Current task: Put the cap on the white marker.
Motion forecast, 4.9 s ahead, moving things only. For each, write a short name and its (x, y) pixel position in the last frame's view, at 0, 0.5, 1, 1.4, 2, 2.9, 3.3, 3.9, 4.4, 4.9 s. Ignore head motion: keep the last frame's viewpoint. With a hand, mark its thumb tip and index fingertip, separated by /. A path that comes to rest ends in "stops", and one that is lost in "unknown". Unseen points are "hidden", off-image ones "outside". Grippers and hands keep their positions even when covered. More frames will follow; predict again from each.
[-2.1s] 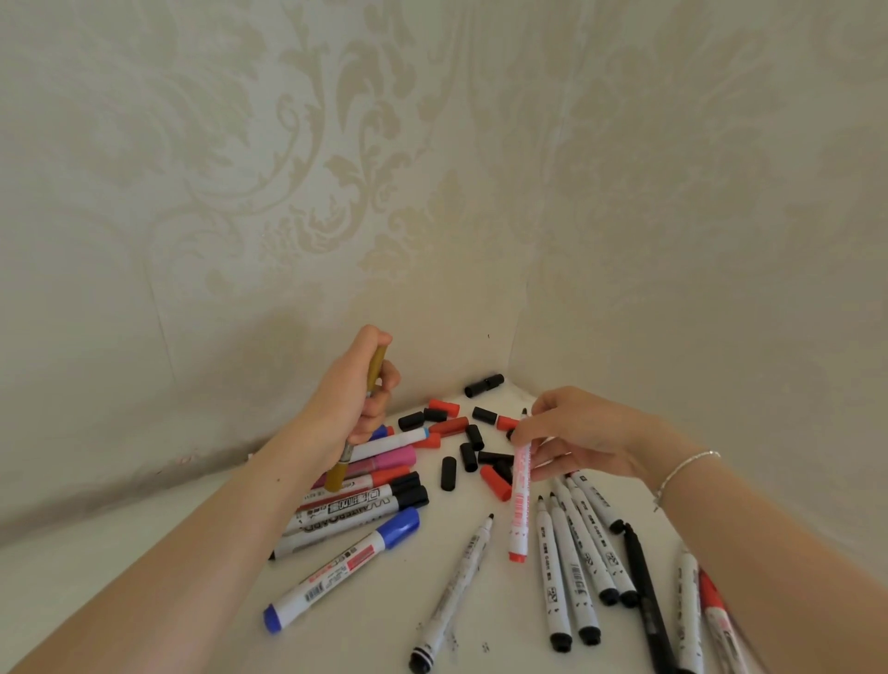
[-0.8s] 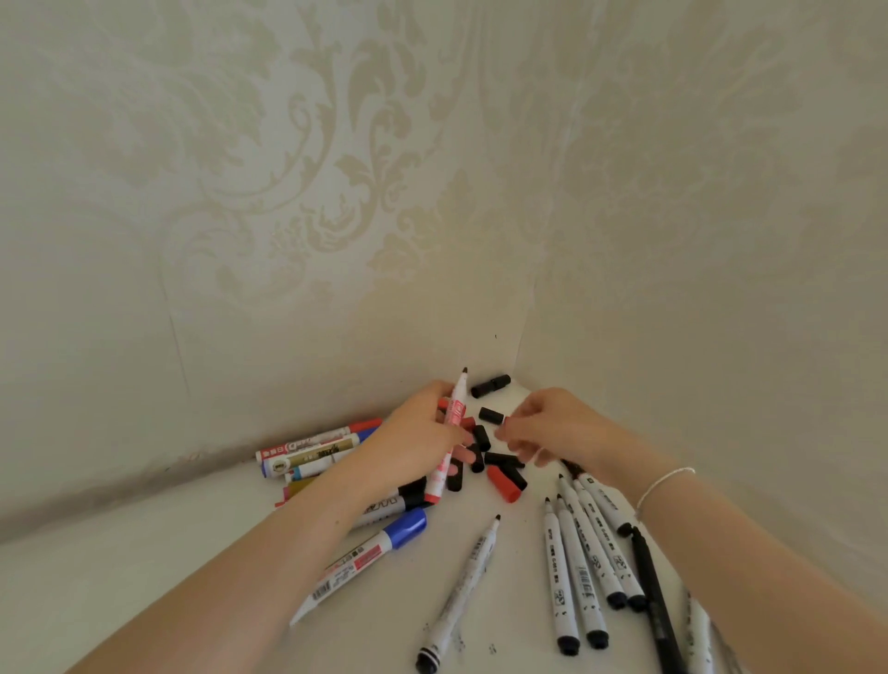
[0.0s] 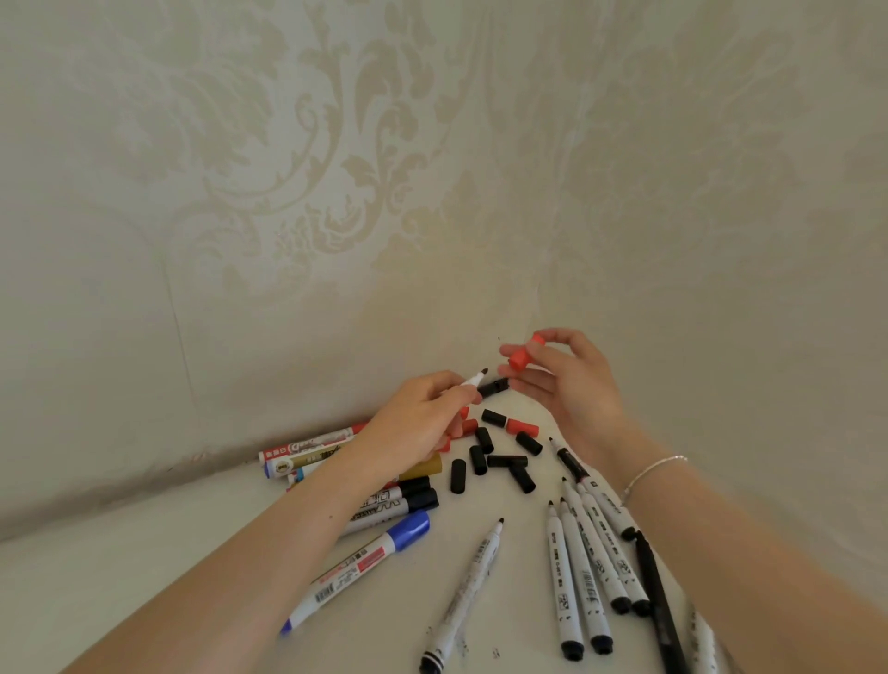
white marker with red label: (447, 407) (445, 414) (445, 415) (444, 419) (436, 410) (433, 409) (439, 412) (436, 413) (380, 385) (395, 386)
large red cap: (526, 352) (491, 370) (483, 380) (482, 389) (471, 385) (506, 505) stops
red cap: (523, 428) (523, 428) (523, 428) (523, 428) (523, 428) (508, 373) (486, 386) (469, 391) (491, 434) (514, 478)
left hand: (475, 386)/(486, 399) (479, 384)/(489, 399) (481, 390)/(486, 406) (487, 398)/(485, 398) (474, 386)/(474, 389) (462, 392)/(465, 400) (466, 395)/(472, 405) (473, 397)/(471, 413) (414, 371)/(404, 394) (418, 370)/(426, 384)
right hand: (527, 343)/(528, 338) (493, 362)/(497, 357) (489, 365)/(491, 366) (485, 373)/(493, 378) (474, 383)/(469, 381) (511, 378)/(501, 376) (492, 387)/(476, 383) (473, 383)/(471, 376) (487, 424)/(487, 431) (439, 436)/(447, 436)

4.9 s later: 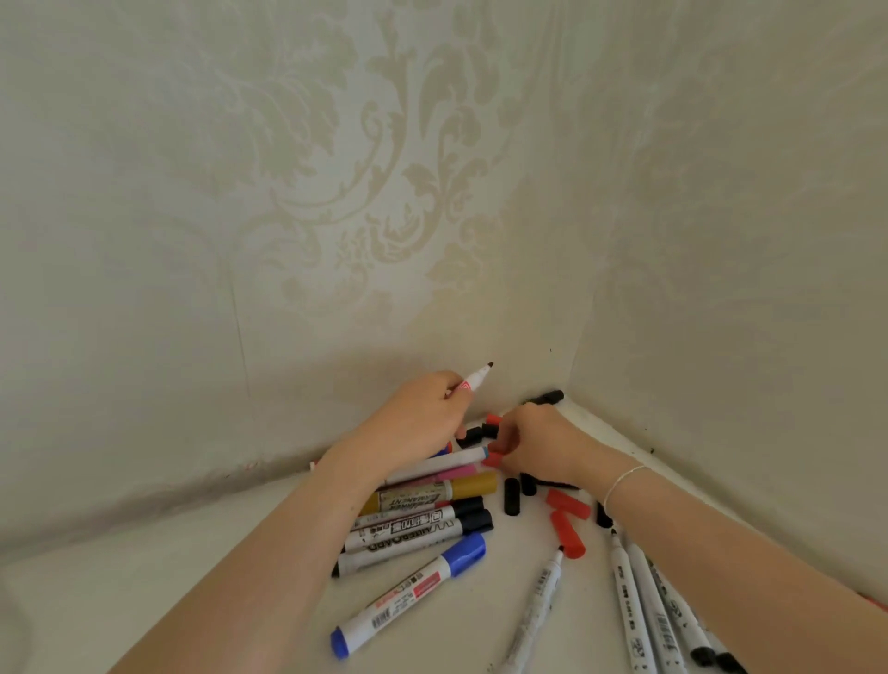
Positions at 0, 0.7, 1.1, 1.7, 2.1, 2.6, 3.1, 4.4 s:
white marker with red label: (447, 399) (461, 431) (452, 428) (444, 402) (440, 395) (443, 404) (449, 407) (404, 384)
red cap: (495, 457) (518, 367) (488, 383) (510, 408) (523, 424) (539, 442) stops
red cap: (494, 420) (494, 420) (494, 420) (494, 420) (496, 415) (509, 363) (498, 363) (444, 361)
left hand: (471, 383)/(478, 397) (487, 399)/(504, 413) (484, 396)/(494, 415) (466, 384)/(474, 402) (463, 381)/(473, 398) (467, 389)/(474, 406) (475, 388)/(482, 405) (449, 375)/(439, 387)
right hand: (490, 451)/(497, 452) (516, 365)/(511, 354) (492, 367)/(489, 370) (517, 417)/(513, 423) (506, 410)/(508, 412) (511, 375)/(494, 350) (488, 368)/(493, 351) (461, 452)/(452, 447)

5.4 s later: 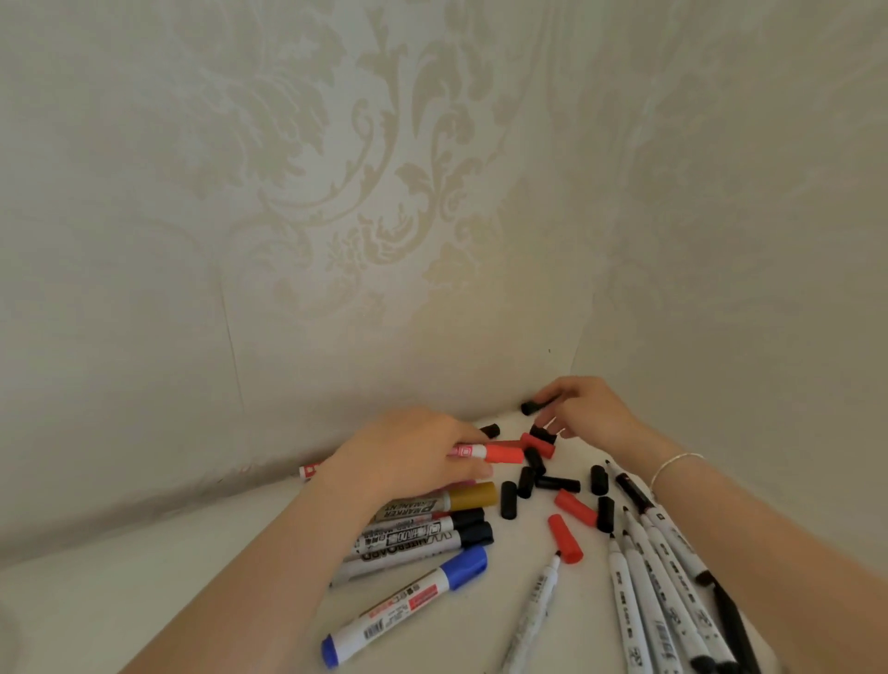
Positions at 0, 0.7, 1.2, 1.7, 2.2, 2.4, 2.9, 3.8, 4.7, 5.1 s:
white marker with red label: (444, 450) (423, 416) (422, 406) (421, 409) (421, 408) (417, 407) (427, 412) (454, 419) (451, 417) (449, 411)
red cap: (504, 453) (490, 471) stops
black cap: (599, 479) (599, 479) (599, 479) (599, 479) (599, 479) (599, 479) (599, 479) (548, 398) (527, 387) (539, 379)
black cap: (534, 461) (535, 461) (531, 453) (527, 445) (523, 438) (532, 438) (553, 463) stops
black cap: (508, 499) (508, 499) (514, 483) (520, 469) (525, 481) stops
left hand: (496, 462)/(495, 440) (457, 407)/(452, 405) (454, 394)/(449, 396) (457, 400)/(451, 403) (455, 397)/(452, 399) (454, 395)/(451, 397) (463, 403)/(459, 402) (488, 413)/(482, 420) (494, 407)/(497, 416) (488, 403)/(488, 412)
right hand: (559, 421)/(535, 408) (535, 479)/(519, 471) (509, 453)/(501, 445) (506, 440)/(513, 447) (528, 433)/(511, 432) (531, 435)/(521, 432) (545, 443)/(555, 439) (549, 391)/(524, 391) (528, 387)/(511, 381) (535, 378)/(527, 366)

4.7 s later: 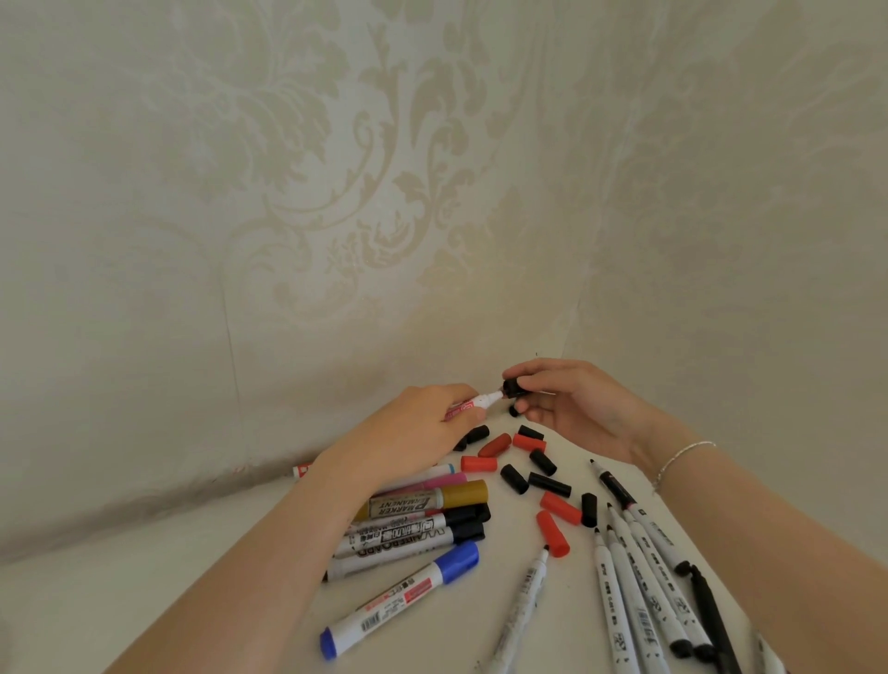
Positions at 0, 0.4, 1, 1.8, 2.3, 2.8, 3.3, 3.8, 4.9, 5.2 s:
white marker with red label: (445, 414) (444, 408) (438, 413) (440, 405) (420, 428) (386, 473) (400, 469) (409, 474) stops
black cap: (518, 386) (529, 379) (504, 381) (488, 370) (474, 416) (435, 461) (445, 454) stops
black cap: (588, 510) (588, 510) (588, 510) (588, 510) (588, 510) (588, 510) (588, 510) (588, 510) (588, 510) (610, 487)
white marker with black label: (635, 606) (635, 606) (635, 606) (635, 606) (635, 606) (635, 606) (635, 606) (635, 606) (641, 455) (659, 445)
left hand: (485, 405)/(487, 415) (479, 402)/(479, 412) (478, 399)/(474, 417) (484, 379)/(488, 390) (464, 422)/(463, 421) (419, 467)/(419, 452) (446, 452)/(439, 442) (571, 551)/(555, 549) (592, 481)/(586, 468) (613, 481)/(613, 459)
right hand: (517, 387)/(501, 381) (524, 379)/(516, 367) (503, 380)/(502, 368) (486, 374)/(492, 359) (485, 414)/(483, 403) (530, 454)/(521, 446) (553, 460)/(540, 456) (613, 520)/(620, 518) (636, 445)/(647, 440) (641, 425)/(652, 423)

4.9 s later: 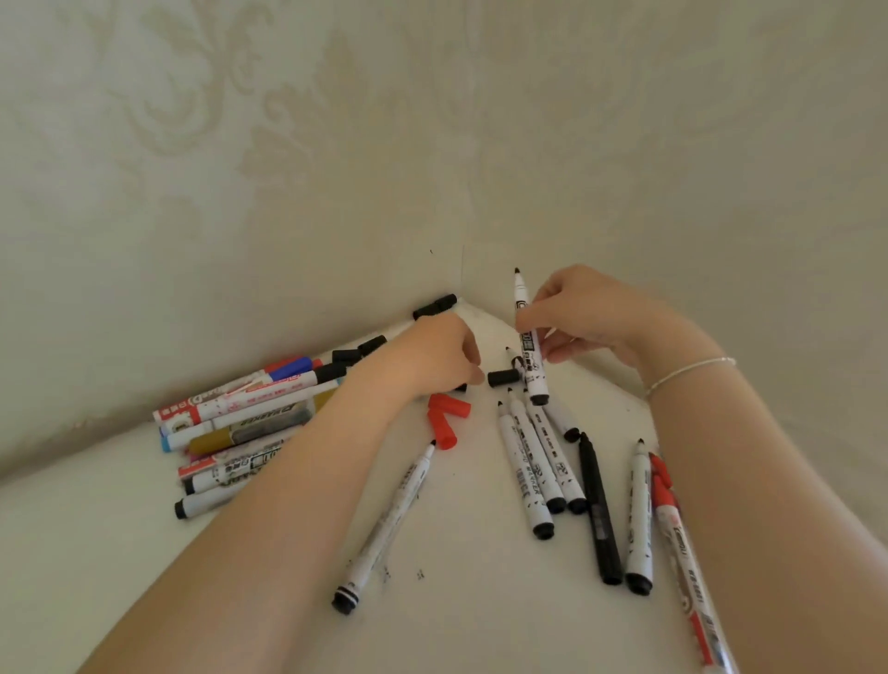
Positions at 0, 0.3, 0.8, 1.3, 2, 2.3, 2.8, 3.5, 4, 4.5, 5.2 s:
black cap: (504, 377) (508, 375) (483, 337) (461, 297) (459, 303) (454, 282) (456, 279) (458, 268) (460, 307) hidden hidden
white marker with black label: (529, 338) (550, 324) (557, 317) (547, 321) (527, 316) (526, 309) (529, 308) (543, 307) (539, 325) (541, 310) (537, 309)
left hand: (483, 372)/(481, 360) (507, 369)/(511, 348) (483, 344)/(499, 324) (463, 311)/(475, 288) (495, 288)/(492, 302) (494, 272)/(476, 289) (493, 270)/(470, 287) (477, 284)/(487, 284) (481, 305)/(484, 313) (428, 310)/(432, 328) (408, 387)/(422, 377)
right hand: (517, 327)/(528, 320) (525, 306)/(537, 303) (532, 300)/(523, 307) (515, 315)/(501, 316) (498, 318)/(500, 307) (492, 307)/(502, 300) (486, 303)/(496, 300) (494, 292)/(485, 290) (490, 317)/(472, 306) (514, 307)/(498, 298) (500, 295)/(493, 291)

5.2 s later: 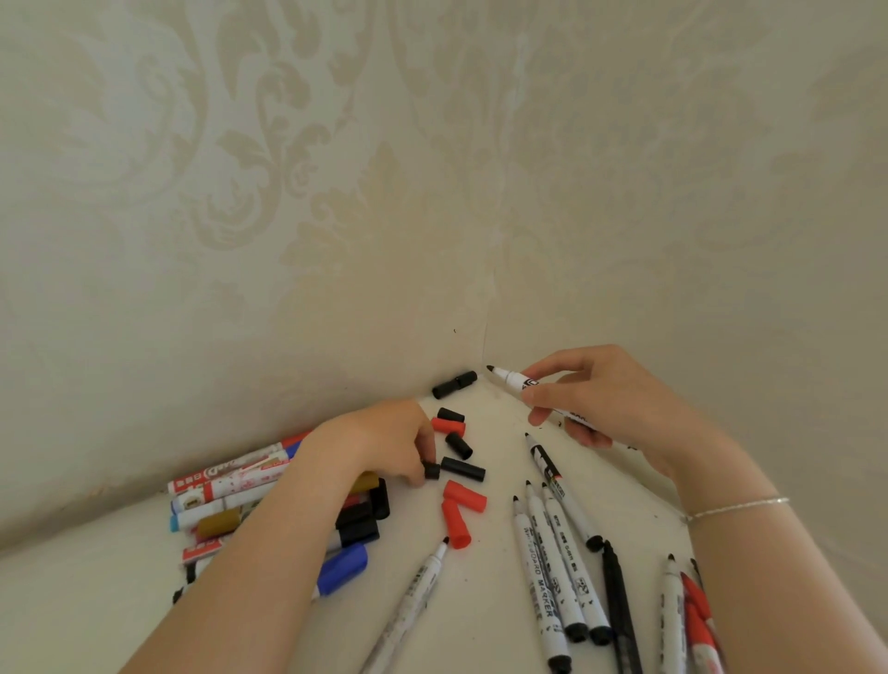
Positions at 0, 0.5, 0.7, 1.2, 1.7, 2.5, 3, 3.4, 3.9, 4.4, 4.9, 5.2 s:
black cap: hidden (426, 384) (419, 380) hidden hidden hidden hidden (415, 359) (415, 351) (436, 357) (449, 349) (411, 333)
black cap: (427, 470) (464, 360) (461, 349) (429, 469) stops
black cap: hidden hidden hidden hidden hidden hidden (400, 428) (453, 370) (457, 358) (462, 362) (481, 354) (439, 325)
white marker with black label: (561, 406) (555, 392) (558, 389) (557, 398) (560, 397) (561, 399) (546, 404) (541, 400) (542, 399) (537, 404) (554, 391) (495, 388)
left hand: (424, 472)/(438, 461) (460, 357)/(479, 348) (460, 351)/(473, 340) (423, 461)/(445, 449) (459, 419)/(470, 419) (437, 412)/(444, 415) (384, 427)/(389, 422) (452, 384)/(465, 360) (459, 371)/(469, 350) (480, 363)/(489, 371) (502, 350)/(512, 367) (466, 328)/(463, 352)
right hand: (523, 391)/(515, 385) (515, 366)/(498, 345) (519, 361)/(501, 341) (517, 373)/(503, 356) (522, 371)/(507, 355) (524, 371)/(509, 359) (506, 378)/(493, 366) (501, 377)/(487, 363) (503, 377)/(486, 360) (491, 386)/(496, 384) (509, 372)/(525, 376) (471, 366)/(468, 361)

